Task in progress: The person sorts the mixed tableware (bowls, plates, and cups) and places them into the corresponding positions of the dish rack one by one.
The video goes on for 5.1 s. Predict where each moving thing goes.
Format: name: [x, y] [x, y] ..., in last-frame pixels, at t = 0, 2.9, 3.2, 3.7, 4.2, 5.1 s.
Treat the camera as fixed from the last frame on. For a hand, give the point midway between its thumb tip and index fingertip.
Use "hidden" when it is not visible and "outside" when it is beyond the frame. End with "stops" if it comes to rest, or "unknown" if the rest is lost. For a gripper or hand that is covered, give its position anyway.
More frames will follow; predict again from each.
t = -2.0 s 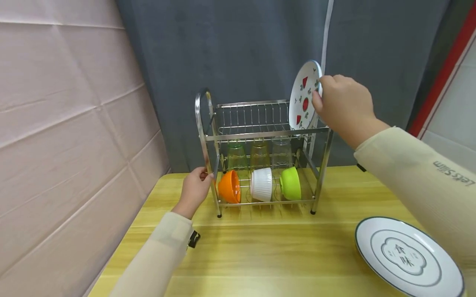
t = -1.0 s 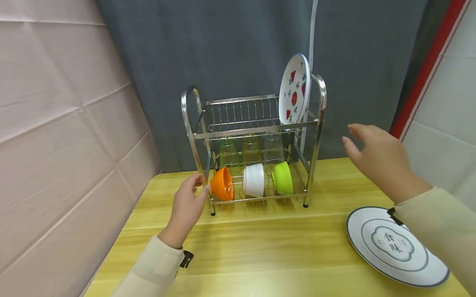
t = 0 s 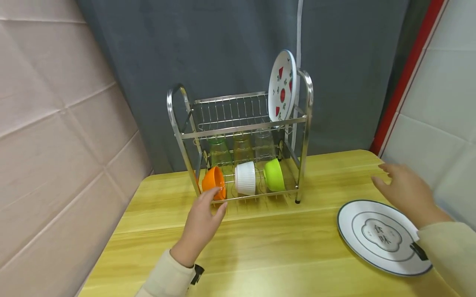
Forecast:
blue-rimmed white plate with Chinese characters: [382, 236] hidden hidden hidden [338, 226] [298, 224]
left hand: [224, 198] [236, 212] [235, 212] [234, 213] [237, 215] [248, 218]

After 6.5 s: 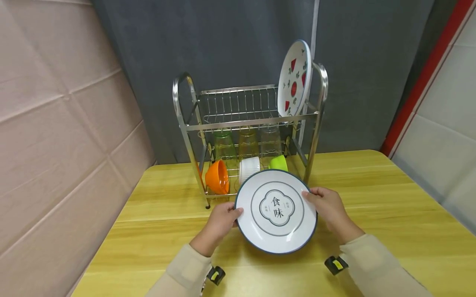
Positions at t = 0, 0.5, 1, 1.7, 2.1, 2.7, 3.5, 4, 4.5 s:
blue-rimmed white plate with Chinese characters: [276, 210] [274, 207] [271, 201] [271, 199] [270, 197] [271, 192] [272, 181] [276, 170] hidden
left hand: [243, 211] [240, 207] [237, 204] [236, 202] [235, 202] [236, 198] [228, 189] [209, 177] unknown
right hand: [306, 194] [303, 192] [300, 192] [301, 189] [300, 186] [302, 180] [304, 163] [310, 153] unknown

